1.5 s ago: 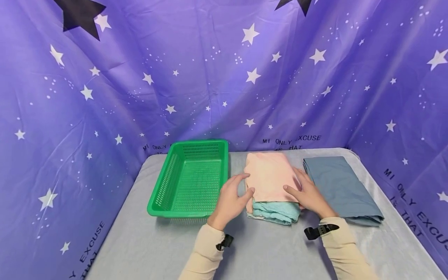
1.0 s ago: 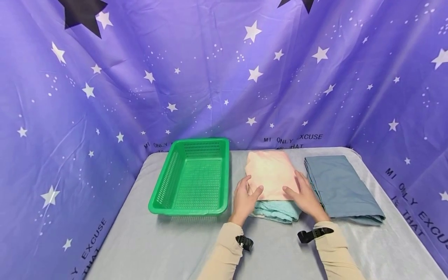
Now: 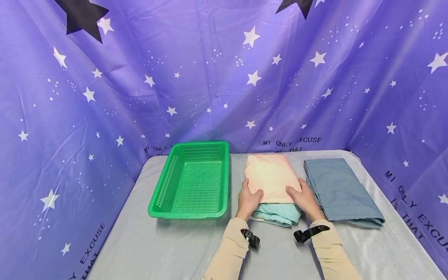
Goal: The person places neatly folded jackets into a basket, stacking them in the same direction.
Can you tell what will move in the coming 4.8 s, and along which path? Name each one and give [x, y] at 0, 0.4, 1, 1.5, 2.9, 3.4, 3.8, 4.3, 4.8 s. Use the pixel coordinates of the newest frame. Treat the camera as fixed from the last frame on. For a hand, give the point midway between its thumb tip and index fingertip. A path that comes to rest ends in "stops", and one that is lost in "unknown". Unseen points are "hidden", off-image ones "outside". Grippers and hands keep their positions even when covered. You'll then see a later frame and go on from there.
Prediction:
folded pink and mint jacket: [272, 188] [273, 189] [273, 189] [273, 189] [274, 189] [274, 188] [271, 184] [266, 181] [258, 176]
left hand: [257, 184] [258, 184] [258, 183] [260, 185] [261, 181] [259, 178] [256, 173] [250, 169] [241, 163]
right hand: [298, 183] [297, 184] [295, 186] [295, 186] [298, 183] [298, 180] [295, 175] [290, 172] [282, 169]

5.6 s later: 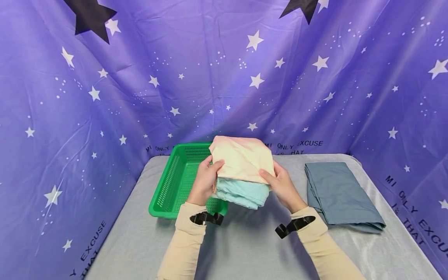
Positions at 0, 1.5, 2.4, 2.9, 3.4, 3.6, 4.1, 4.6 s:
folded pink and mint jacket: [242, 170] [209, 165] [202, 173] [202, 174] [201, 174] [201, 175] stops
left hand: [225, 156] [192, 153] [188, 162] [188, 162] [190, 165] stops
right hand: [264, 163] [230, 157] [220, 165] [219, 166] [218, 165] [218, 166] [219, 165] [223, 167]

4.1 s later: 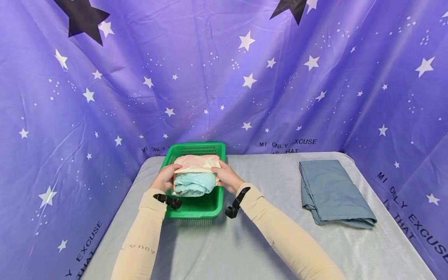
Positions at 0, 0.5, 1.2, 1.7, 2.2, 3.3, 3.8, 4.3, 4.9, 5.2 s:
folded pink and mint jacket: [196, 174] [195, 177] [195, 180] stops
left hand: [186, 167] [185, 167] [185, 174] [186, 176] [190, 176] [186, 185] [191, 169] [224, 162] [260, 182] [277, 188]
right hand: [213, 164] [217, 167] [213, 173] [210, 178] [208, 183] [213, 202] [220, 187] [266, 176] [326, 181] [350, 186]

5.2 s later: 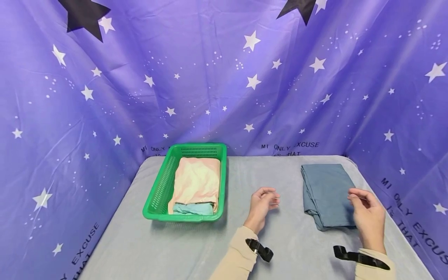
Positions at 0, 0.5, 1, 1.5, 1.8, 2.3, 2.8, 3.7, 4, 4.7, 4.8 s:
folded blue-gray jacket: [335, 197] [335, 197] [335, 197] [336, 198] [335, 198] [332, 198] [330, 198] [330, 197] [329, 196] [322, 191] [321, 190]
left hand: [280, 193] [302, 200] [312, 198] [315, 197] [317, 197] [314, 199] [311, 200] [311, 194] [313, 192] [307, 188] [307, 188]
right hand: [354, 192] [368, 202] [374, 204] [371, 203] [368, 202] [364, 202] [360, 202] [357, 201] [356, 199] [347, 195] [346, 194]

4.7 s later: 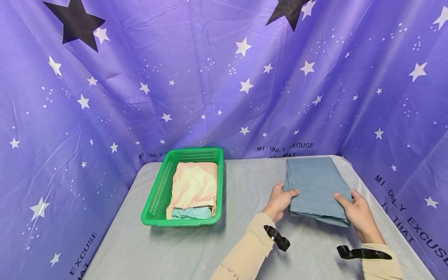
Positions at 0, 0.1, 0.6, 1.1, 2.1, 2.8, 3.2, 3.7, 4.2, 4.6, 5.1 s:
folded blue-gray jacket: [317, 190] [316, 189] [311, 187] [302, 184] [286, 180] [268, 179] [254, 179] [235, 177] [217, 175] [205, 176] [197, 177]
left hand: [303, 188] [302, 187] [296, 185] [288, 182] [271, 178] [253, 176] [239, 177] [220, 173] [202, 174] [190, 173] [181, 174]
right hand: [341, 192] [340, 192] [333, 189] [324, 185] [308, 181] [290, 179] [275, 179] [256, 177] [238, 176] [227, 177] [217, 179]

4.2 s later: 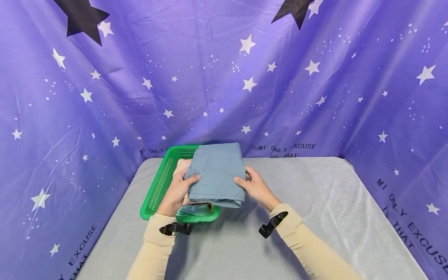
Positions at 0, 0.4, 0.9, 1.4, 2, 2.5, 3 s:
folded blue-gray jacket: [217, 173] [205, 173] [197, 174] [194, 178] [194, 180] stops
left hand: [202, 172] [190, 170] [182, 171] [180, 174] [177, 176] [184, 177] [190, 185]
right hand: [238, 174] [227, 175] [217, 177] [216, 179] [216, 179] [210, 187] [209, 196]

